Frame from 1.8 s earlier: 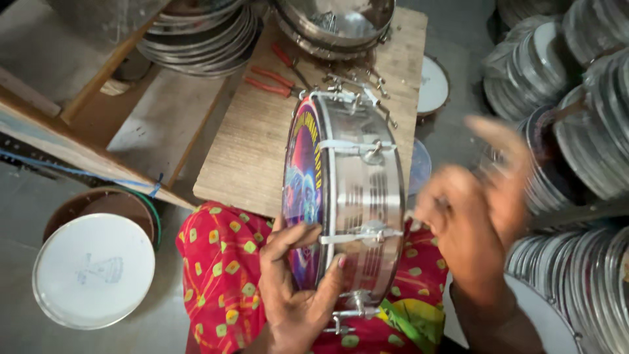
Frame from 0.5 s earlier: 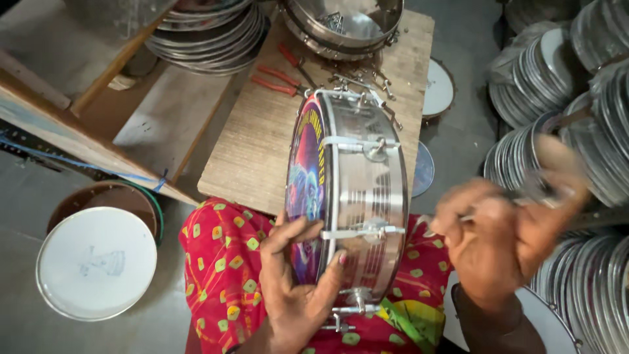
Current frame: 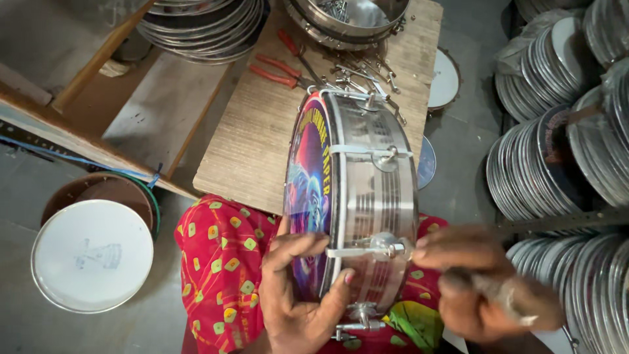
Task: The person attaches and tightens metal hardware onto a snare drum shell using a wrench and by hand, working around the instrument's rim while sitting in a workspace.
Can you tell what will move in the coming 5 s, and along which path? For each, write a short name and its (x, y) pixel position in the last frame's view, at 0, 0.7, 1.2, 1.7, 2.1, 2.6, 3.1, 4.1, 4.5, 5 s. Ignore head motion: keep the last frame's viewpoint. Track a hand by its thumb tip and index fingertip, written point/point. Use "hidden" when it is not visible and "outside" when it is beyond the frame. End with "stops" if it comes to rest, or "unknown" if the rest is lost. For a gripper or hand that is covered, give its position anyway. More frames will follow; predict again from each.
steel snare drum with tiger-print head: (352, 206) (354, 197) (351, 203) (348, 204) (349, 203) (351, 208) (347, 217) (345, 207) (341, 224) (341, 207)
small open-ended steel wrench: (484, 285) (483, 189) (473, 266) (480, 282) (481, 300) (468, 249) (507, 284) (455, 218) (462, 226) (458, 283)
left hand: (348, 270)/(306, 238) (351, 269)/(309, 241) (350, 268)/(310, 241) (349, 271)/(313, 240) (352, 271)/(314, 246) (348, 271)/(306, 236) (338, 275)/(293, 241) (342, 269)/(300, 237) (331, 277)/(286, 241) (340, 271)/(298, 238)
right hand: (451, 275)/(516, 279) (494, 177)/(497, 140) (468, 272)/(511, 236) (506, 266)/(427, 258) (488, 308)/(451, 298) (445, 244)/(477, 212) (466, 264)/(509, 239) (436, 220)/(464, 173) (448, 223)/(480, 170) (428, 274)/(478, 266)

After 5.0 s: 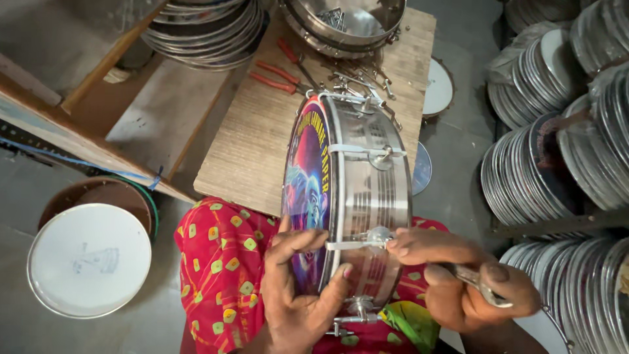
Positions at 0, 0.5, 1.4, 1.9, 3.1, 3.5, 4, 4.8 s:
steel snare drum with tiger-print head: (348, 205) (350, 196) (355, 233) (378, 230) (364, 209) (351, 185) (335, 180) (345, 185)
small open-ended steel wrench: (460, 272) (460, 229) hidden hidden hidden hidden (402, 147) (467, 256)
left hand: (347, 267)/(307, 234) (346, 262)/(307, 233) (356, 210)/(311, 146) (377, 223)/(340, 180) (335, 189)/(311, 148) (313, 162)/(302, 123) (364, 234)/(322, 174) (338, 211)/(335, 157)
right hand: (432, 266)/(479, 254) (437, 233)/(474, 202) (370, 245)/(366, 241) (366, 269)/(359, 262) (385, 213)/(375, 204) (404, 158)/(395, 148) (394, 153)/(384, 145) (489, 248)/(492, 226)

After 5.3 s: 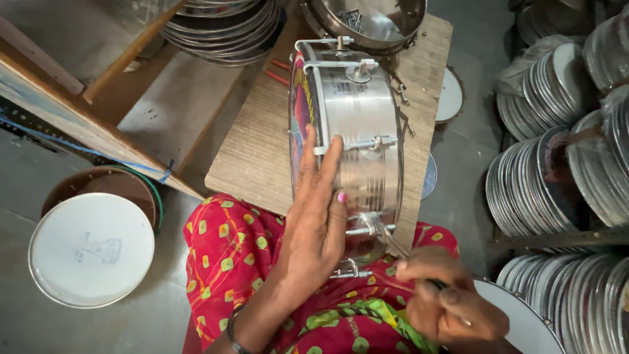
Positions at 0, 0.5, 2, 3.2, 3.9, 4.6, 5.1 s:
steel snare drum with tiger-print head: (347, 155) (346, 166) (363, 192) (363, 201) stops
small open-ended steel wrench: (418, 267) (431, 246) (442, 293) (454, 216) (490, 264) (438, 193) (460, 241)
left hand: (337, 199)/(334, 140) (330, 210)/(330, 148) (347, 258)/(313, 232) (345, 257)/(316, 247) (339, 257)/(314, 237) (345, 255)/(321, 223) (347, 262)/(323, 230)
right hand: (420, 282)/(442, 273) (429, 244)/(450, 231) (453, 324)/(479, 321) (472, 192)/(483, 179) (535, 257)/(558, 248) (443, 176)/(439, 156) (458, 245)/(459, 225)

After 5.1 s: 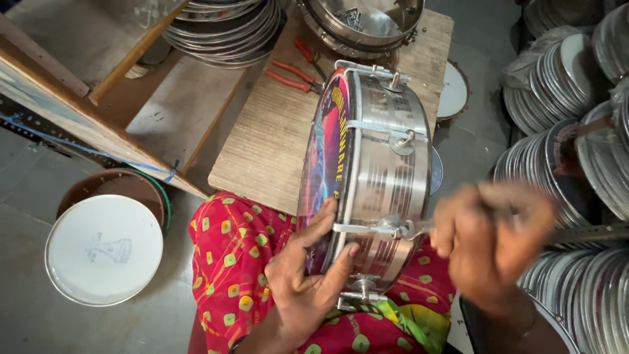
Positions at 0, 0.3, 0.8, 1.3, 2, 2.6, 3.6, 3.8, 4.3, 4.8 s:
small open-ended steel wrench: (457, 220) (444, 172) (457, 220) (474, 260) (474, 222) (437, 176) (439, 179) (486, 244) (460, 186) (447, 272)
left hand: (350, 245)/(326, 214) (349, 241)/(325, 212) (351, 247)/(330, 216) (347, 243)/(325, 214) (344, 243)/(324, 213) (355, 247)/(333, 216) (351, 246)/(333, 215) (345, 244)/(324, 214) (354, 255)/(338, 224) (350, 246)/(330, 217)
right hand: (456, 225)/(456, 205) (446, 150)/(443, 128) (471, 199)/(482, 178) (482, 252)/(490, 227) (483, 206)/(498, 179) (434, 156)/(424, 136) (429, 160)/(413, 141) (484, 213)/(515, 184) (463, 155)/(452, 131) (466, 296)/(435, 276)

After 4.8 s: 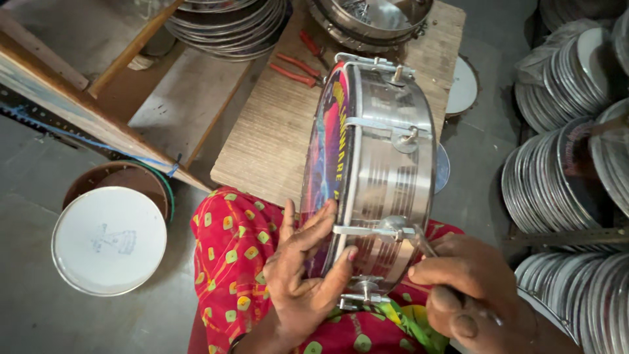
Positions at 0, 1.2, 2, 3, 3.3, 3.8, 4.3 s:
steel snare drum with tiger-print head: (369, 179) hidden (269, 226) (353, 185) (357, 180) (349, 174) (347, 179)
small open-ended steel wrench: (447, 275) hidden hidden (445, 277) (440, 174) (441, 250) (453, 201)
left hand: (348, 249)/(327, 220) (292, 262)/(256, 239) (295, 260)/(258, 233) (340, 244)/(322, 208) (346, 243)/(328, 208) (337, 238)/(319, 201) (340, 242)/(321, 207)
right hand: (466, 301)/(435, 279) (253, 189)/(239, 177) (256, 176)/(243, 153) (427, 280)/(450, 276) (443, 153)/(449, 117) (411, 262)/(425, 270) (468, 197)/(510, 157)

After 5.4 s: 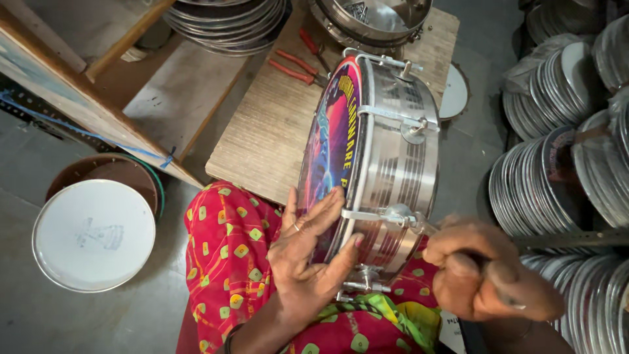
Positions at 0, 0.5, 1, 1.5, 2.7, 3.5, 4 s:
steel snare drum with tiger-print head: (370, 172) (364, 175) (369, 169) (361, 173) (360, 173) (361, 161) (358, 164)
small open-ended steel wrench: (467, 258) (453, 173) (478, 262) (462, 175) (456, 159) (467, 255) (477, 203)
right hand: (452, 250)/(485, 243) (447, 162)/(455, 124) (452, 257)/(491, 250) (451, 159)/(465, 122) (446, 145)/(456, 110) (467, 260)/(499, 265) (476, 194)/(505, 174)

